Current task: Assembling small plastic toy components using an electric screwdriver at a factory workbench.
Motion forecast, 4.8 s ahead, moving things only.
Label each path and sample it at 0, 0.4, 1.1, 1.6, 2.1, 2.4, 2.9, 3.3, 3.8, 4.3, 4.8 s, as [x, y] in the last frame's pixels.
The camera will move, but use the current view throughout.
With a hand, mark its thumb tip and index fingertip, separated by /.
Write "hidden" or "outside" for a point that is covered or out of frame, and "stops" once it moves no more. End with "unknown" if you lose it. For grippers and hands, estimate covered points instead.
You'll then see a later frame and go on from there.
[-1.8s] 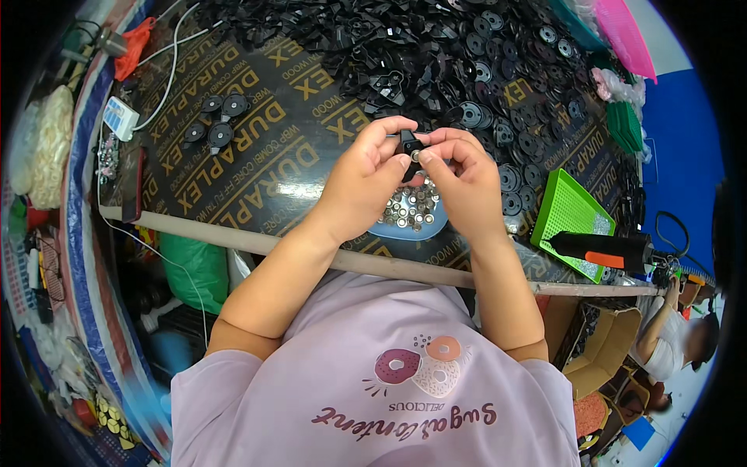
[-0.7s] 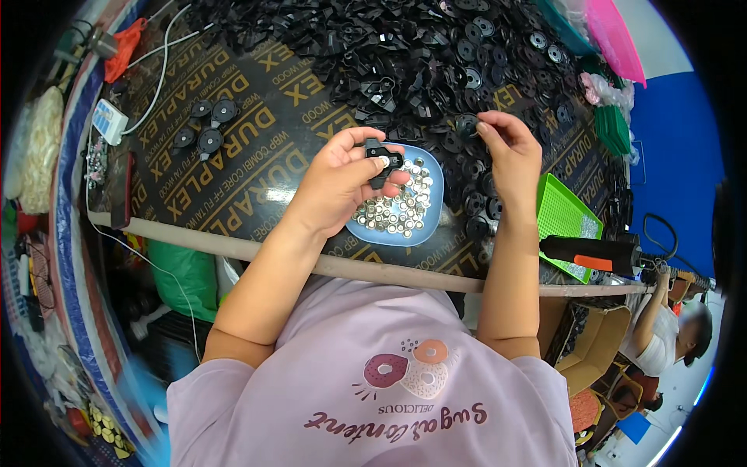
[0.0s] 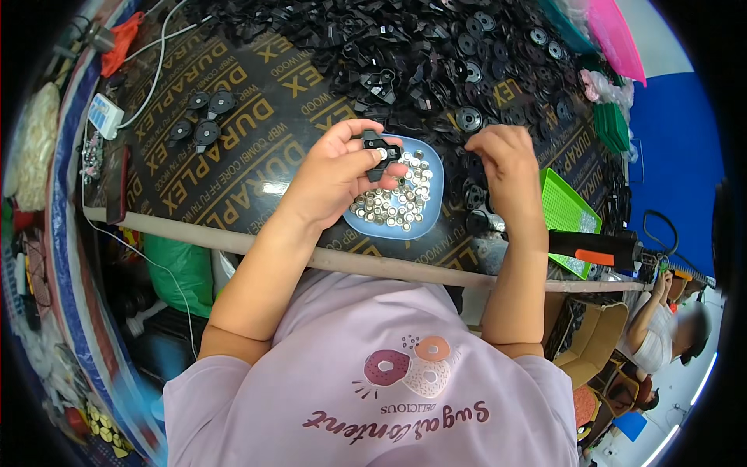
black plastic bracket: [381, 153] [387, 155] [398, 168] [406, 178] [406, 173] [403, 171] [347, 148] hidden hidden hidden hidden
black plastic disc: hidden [474, 166] [468, 171] [418, 174] [416, 176] [414, 174] [348, 147] [215, 69] [217, 72] stops
black plastic bracket: hidden hidden hidden hidden hidden hidden hidden hidden hidden [337, 81] [320, 129]
right hand: [482, 153]/[473, 146] [475, 178]/[484, 150] [485, 192]/[459, 144] [435, 196]/[415, 155] [420, 200]/[420, 150] [415, 197]/[419, 151] [399, 209]/[414, 152] [429, 207]/[435, 177] [464, 208]/[473, 183] [473, 204]/[486, 180] [453, 200]/[460, 169]

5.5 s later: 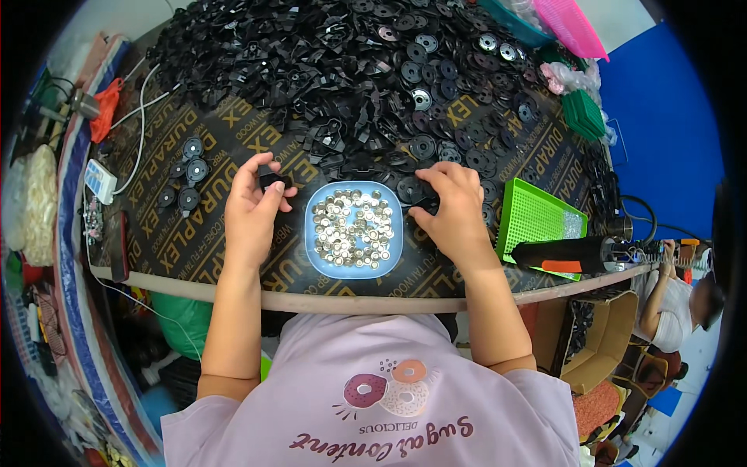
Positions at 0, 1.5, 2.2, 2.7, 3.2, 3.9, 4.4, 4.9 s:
black plastic bracket: [275, 182] [328, 202] [337, 197] [334, 193] [357, 197] [354, 197] [354, 208] [370, 215]
small silver metal insert: hidden [372, 213] [365, 209] [362, 205] [374, 200] [362, 201] [356, 208] [371, 216]
black plastic disc: hidden hidden hidden hidden hidden hidden [432, 200] [421, 185]
left hand: [280, 185]/[272, 155] [331, 210]/[339, 193] [354, 214]/[358, 208] [350, 212]/[352, 208] [354, 212]/[357, 168] [361, 206]/[356, 174] [354, 206]/[353, 184] [372, 215]/[380, 194]
right hand: [418, 209]/[423, 176] [378, 212]/[378, 207] [374, 205]/[365, 204] [370, 204]/[363, 201] [382, 197]/[378, 200] [366, 202]/[379, 204] [425, 201]/[434, 188] [441, 185]/[440, 168]

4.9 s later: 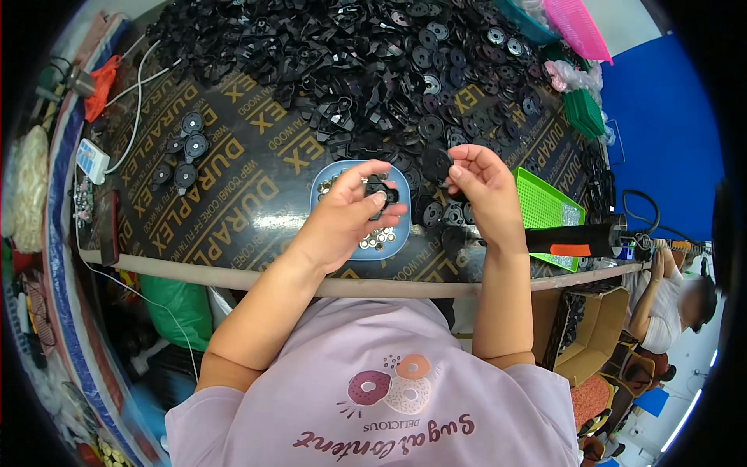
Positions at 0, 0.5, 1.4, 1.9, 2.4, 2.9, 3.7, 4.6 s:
black plastic bracket: [379, 194] [387, 193] [393, 186] [385, 197] [354, 189] hidden hidden hidden
small silver metal insert: [381, 195] [386, 191] [395, 184] hidden hidden hidden hidden hidden
black plastic disc: [435, 165] [402, 189] [406, 184] [384, 195] [352, 191] [157, 134] [172, 127] [172, 127]
black plastic bracket: hidden hidden hidden hidden hidden hidden [318, 111] [341, 125]
left hand: [381, 194]/[389, 174] [395, 184]/[400, 188] [370, 162]/[392, 154] [370, 169]/[394, 161] [368, 196]/[365, 166] [160, 130]/[154, 120] [315, 121]/[312, 96] [347, 128]/[346, 104]
right hand: [450, 169]/[449, 152] [426, 199]/[427, 167] [420, 206]/[415, 162] [405, 211]/[391, 176] [375, 223]/[365, 185] [415, 231]/[411, 209] [435, 207]/[442, 189] [447, 200]/[455, 197]

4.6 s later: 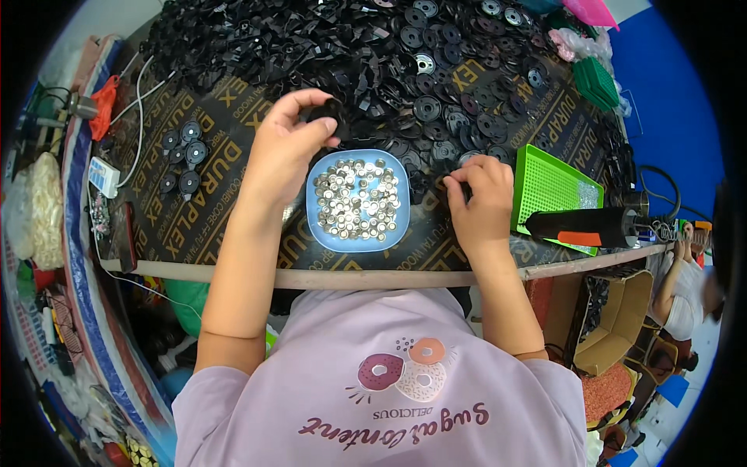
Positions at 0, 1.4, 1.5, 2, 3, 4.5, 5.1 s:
black plastic bracket: [326, 118] [328, 160] [326, 163] [367, 176] [347, 164] [362, 175] [367, 170]
small silver metal insert: hidden hidden hidden [391, 178] [367, 180] [363, 176] [368, 169]
black plastic disc: hidden hidden hidden hidden hidden [476, 170] [421, 169]
left hand: [331, 121]/[328, 96] [327, 158]/[325, 130] [326, 164]/[324, 134] [358, 178]/[375, 165] [357, 185]/[359, 183] [359, 175]/[355, 148] [359, 172]/[354, 144]
right hand: [449, 184]/[457, 181] [394, 196]/[390, 190] [389, 192]/[386, 190] [398, 177]/[388, 177] [377, 179]/[373, 180] [462, 163]/[463, 158] [436, 170]/[436, 164]

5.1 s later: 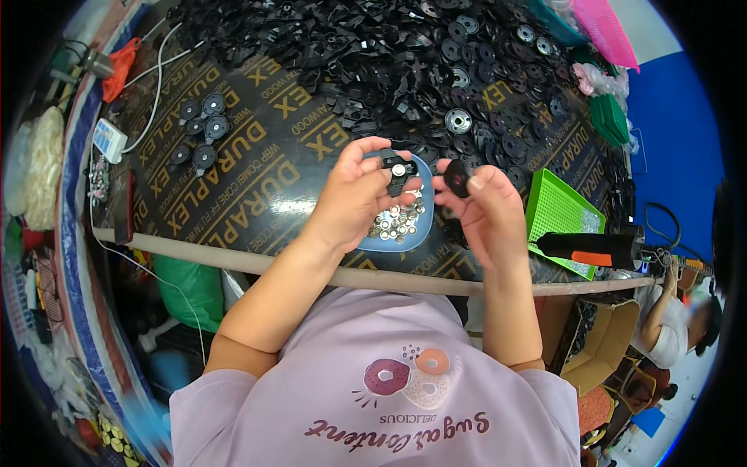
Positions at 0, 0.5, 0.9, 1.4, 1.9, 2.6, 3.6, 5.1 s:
black plastic disc: [458, 177] [410, 178] [402, 181] [249, 158] [244, 156] [237, 153] stops
black plastic bracket: hidden hidden hidden hidden hidden hidden [329, 162] [397, 180]
left hand: [390, 172]/[387, 144] [386, 164]/[398, 145] [394, 176]/[394, 154] [257, 157]/[254, 138] [271, 135]/[266, 118] [383, 138]/[390, 133] [328, 162]/[327, 148] [396, 195]/[402, 159]
right hand: [467, 181]/[467, 175] [399, 193]/[416, 154] [394, 199]/[402, 163] [435, 212]/[439, 190] [456, 199]/[459, 176] [473, 180]/[476, 172] [411, 205]/[410, 196] [420, 180]/[418, 183]

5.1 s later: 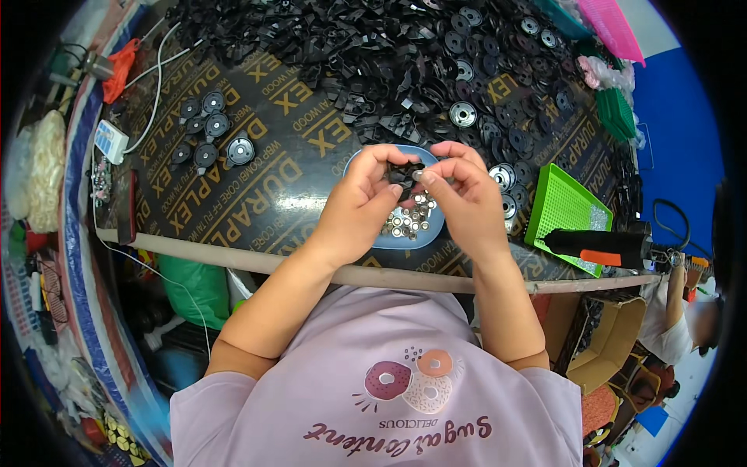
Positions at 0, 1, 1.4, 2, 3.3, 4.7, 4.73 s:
black plastic bracket: [403, 176] [396, 183] [416, 188] [418, 196] [412, 195] hidden hidden
small silver metal insert: [418, 176] [397, 183] [418, 188] hidden hidden hidden hidden
black plastic disc: hidden [503, 180] [497, 183] [437, 199] [418, 199] [174, 140] [174, 140]
left hand: [401, 191]/[407, 155] [392, 182]/[396, 153] [406, 187]/[415, 158] [409, 202]/[424, 166] [420, 207]/[424, 173] [347, 102]/[327, 104] [350, 98]/[328, 101]
right hand: [426, 176]/[424, 179] [491, 195]/[500, 178] [508, 190]/[486, 155] [447, 219]/[449, 157] [427, 224]/[435, 162] [410, 194]/[410, 191] [414, 188]/[415, 188]

